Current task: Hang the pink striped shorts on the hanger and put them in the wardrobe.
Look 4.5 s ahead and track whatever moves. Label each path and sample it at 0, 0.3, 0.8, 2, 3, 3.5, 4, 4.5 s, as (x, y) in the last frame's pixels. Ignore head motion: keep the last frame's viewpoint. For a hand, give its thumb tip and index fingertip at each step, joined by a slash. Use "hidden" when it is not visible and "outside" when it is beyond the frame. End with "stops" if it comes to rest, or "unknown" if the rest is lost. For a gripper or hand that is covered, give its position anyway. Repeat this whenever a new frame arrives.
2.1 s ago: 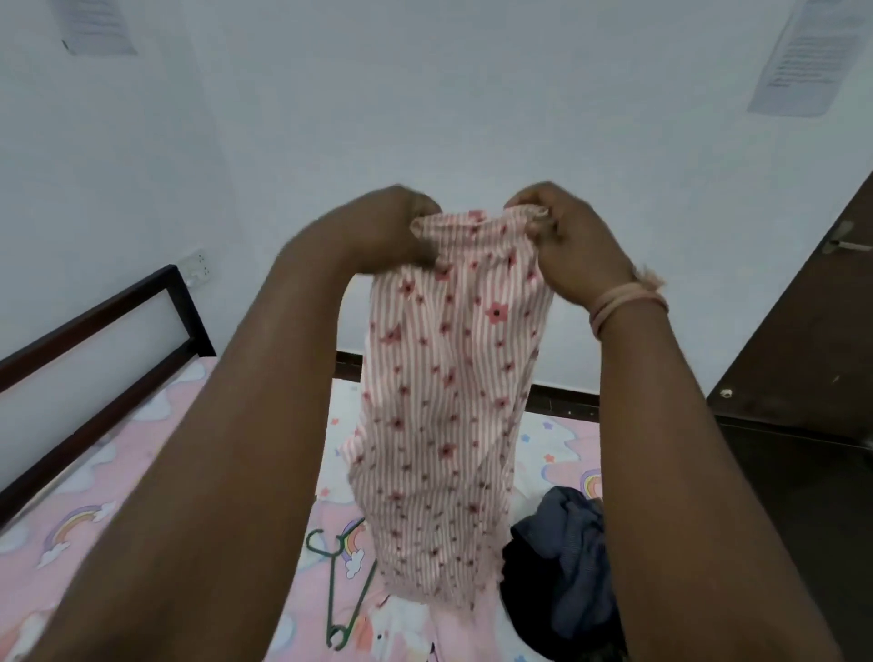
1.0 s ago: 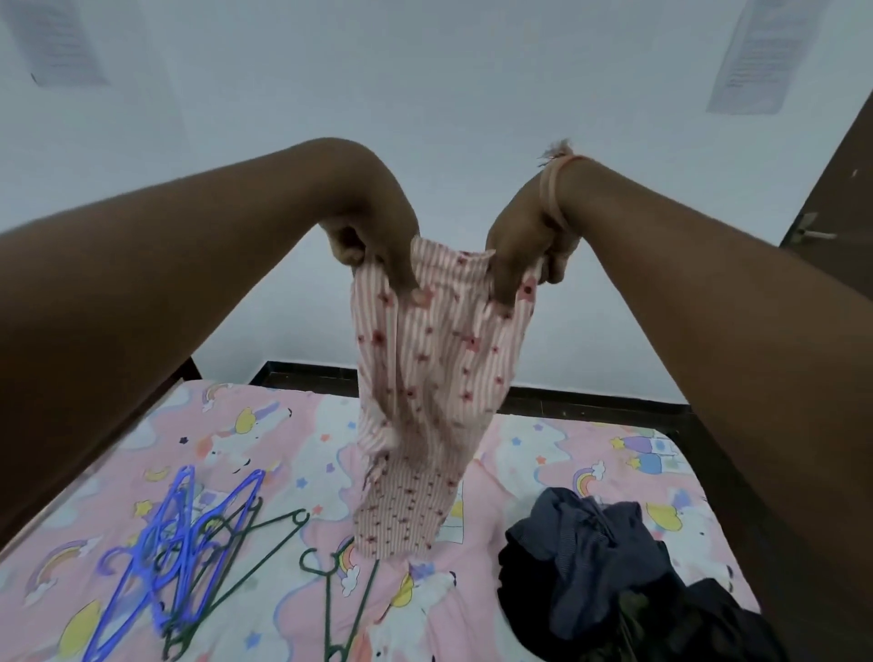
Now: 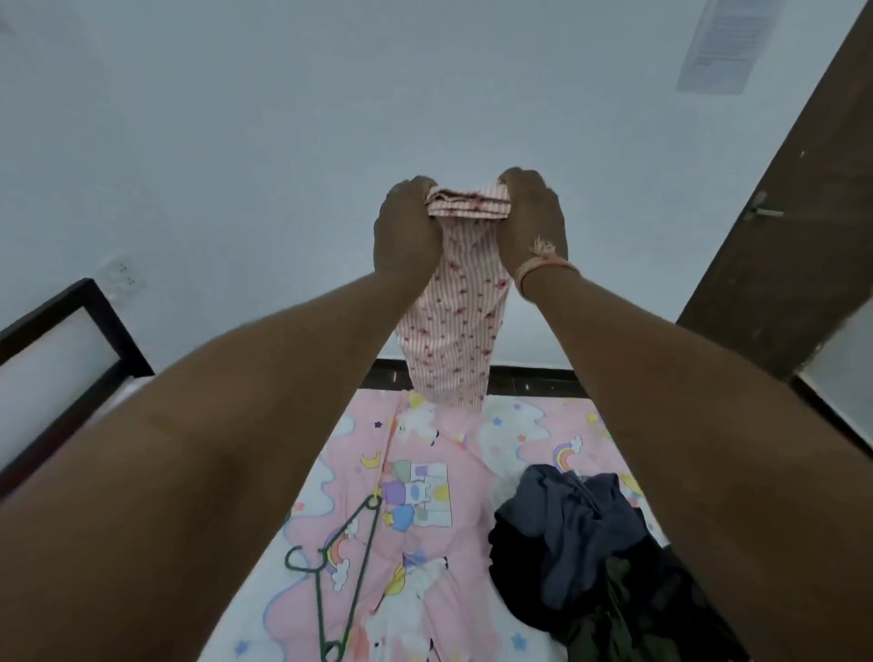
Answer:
pink striped floral shorts: (457, 307) (448, 414) (439, 523) (426, 596) (439, 559) (438, 516) (442, 506) (441, 528)
left hand: (423, 212)/(439, 210) (407, 439)/(425, 420) outside/(412, 657) outside (423, 509)/(417, 507) (432, 429)/(423, 426) (407, 545)/(388, 545) (412, 595)/(400, 596)
right hand: (524, 218)/(505, 188) (487, 444)/(475, 420) outside outside (463, 511)/(468, 516) (470, 432)/(475, 431) (456, 573)/(488, 566) (474, 588)/(487, 604)

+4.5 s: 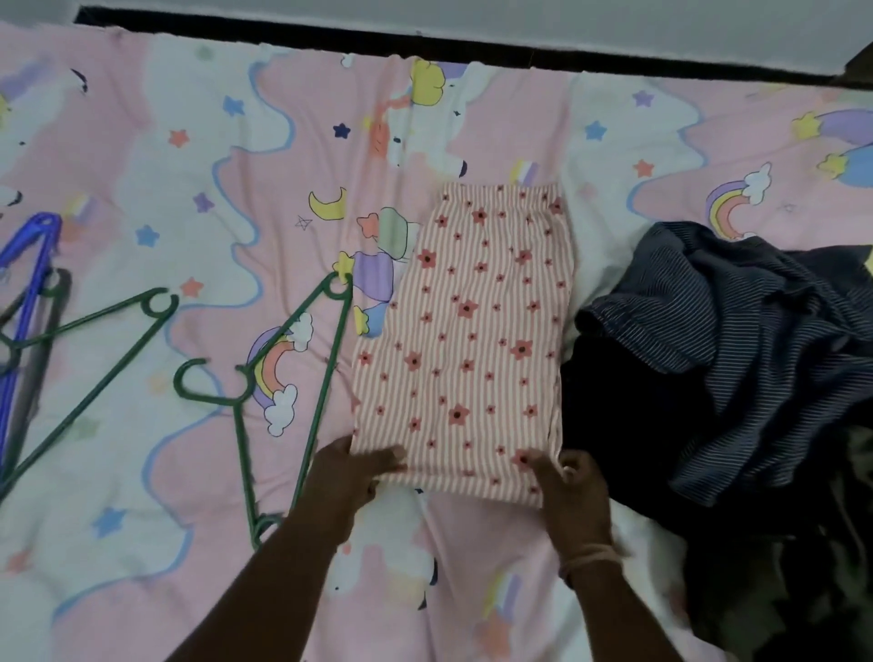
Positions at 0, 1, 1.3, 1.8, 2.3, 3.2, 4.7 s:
pink striped floral shorts: (471, 348) (465, 346) (465, 346) (465, 346) (469, 349) (463, 393) outside
green plastic hanger: (280, 407) (325, 397) (422, 464) (467, 465) (482, 429) (470, 337) outside
left hand: (411, 457)/(390, 447) (208, 449)/(239, 447) (349, 456)/(366, 465) (354, 466)/(365, 462) (356, 435)/(371, 429) (380, 379)/(327, 356) outside
right hand: (528, 448)/(551, 472) (384, 404)/(443, 352) (446, 428)/(462, 435) (514, 476)/(517, 466) (460, 496)/(441, 465) (508, 399)/(547, 357) unknown

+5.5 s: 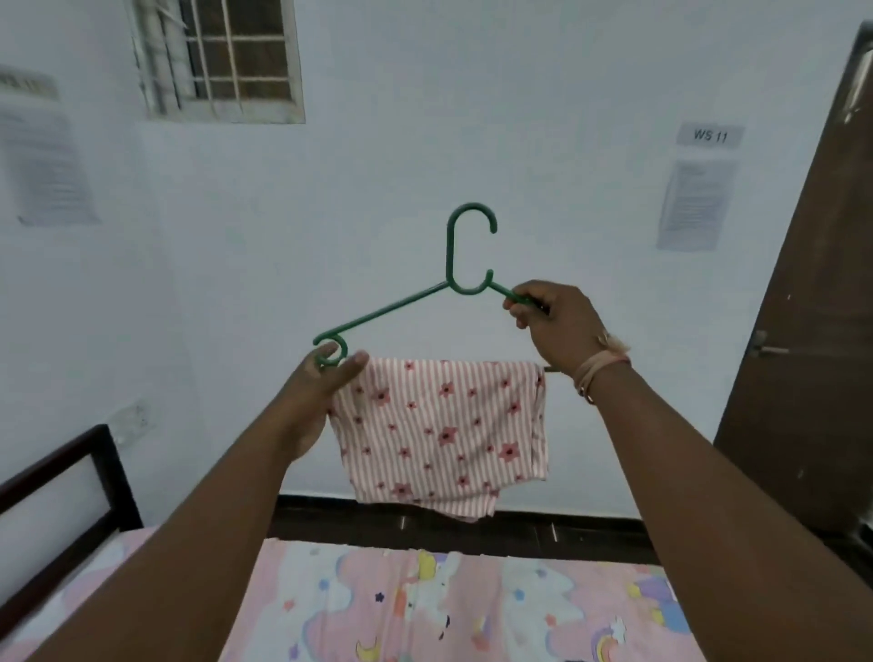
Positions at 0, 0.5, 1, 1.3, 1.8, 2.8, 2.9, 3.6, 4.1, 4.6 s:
pink striped floral shorts: (443, 434) (488, 364) (446, 328) (445, 310) (448, 337) (355, 352) (308, 358) hidden hidden hidden
green plastic hanger: (457, 314) (482, 217) (467, 198) (447, 191) (433, 198) (372, 179) (334, 174) hidden hidden hidden
left hand: (371, 351)/(352, 352) (431, 226)/(421, 248) (419, 180)/(409, 212) (399, 182)/(393, 213) (386, 185)/(372, 219) (325, 154)/(306, 190) (286, 146)/(255, 184) unknown
right hand: (520, 309)/(507, 311) (533, 201)/(524, 197) (547, 278)/(559, 298) (512, 288)/(538, 306) (550, 302)/(520, 324) (460, 182)/(466, 206) (432, 186)/(431, 214) outside/(15, 17) unknown

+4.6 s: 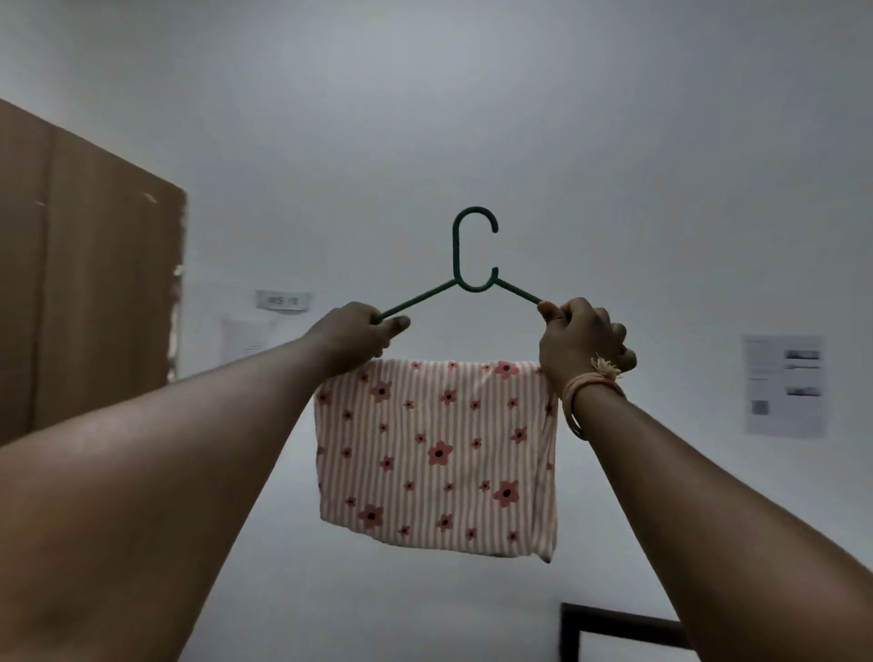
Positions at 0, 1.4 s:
pink striped floral shorts: (436, 455) outside
green plastic hanger: (471, 307) outside
right hand: (555, 306)/(558, 323) outside

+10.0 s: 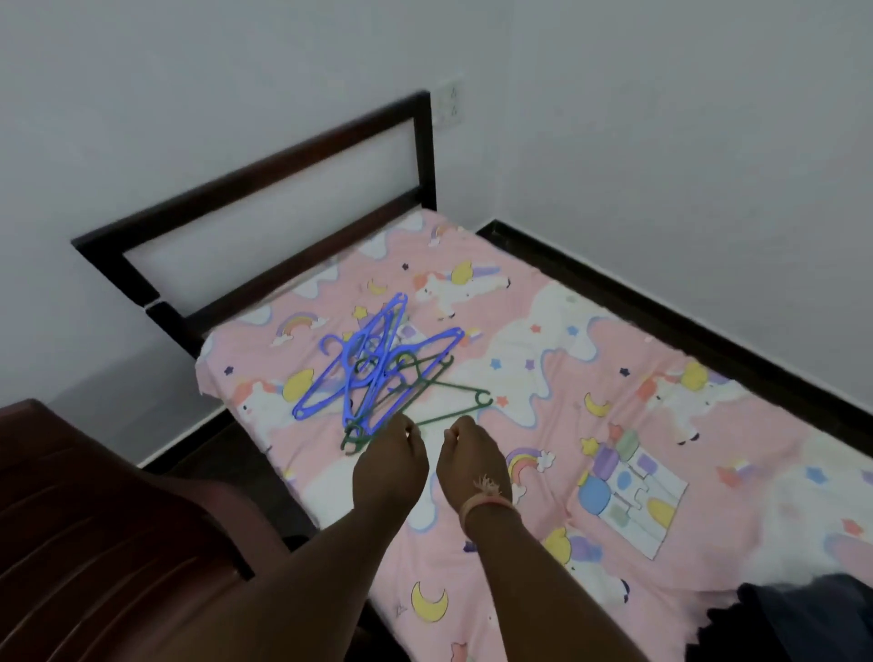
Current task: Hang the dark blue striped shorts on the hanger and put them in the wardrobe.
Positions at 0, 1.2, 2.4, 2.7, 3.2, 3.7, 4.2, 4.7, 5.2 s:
green plastic hanger: (420, 401) (450, 424) (541, 485) stops
dark blue striped shorts: (812, 621) (812, 621) (812, 621) (812, 621) outside outside outside (847, 439) (798, 468)
left hand: (413, 426)/(412, 437) (391, 442)/(380, 438) (539, 503)/(545, 494) (626, 535)/(632, 526) (777, 659)/(791, 632) outside outside outside (797, 276)/(831, 244)
right hand: (452, 426)/(454, 433) (457, 459)/(447, 458) (587, 533)/(586, 529) (664, 573)/(663, 571) (817, 660)/outside outside unknown

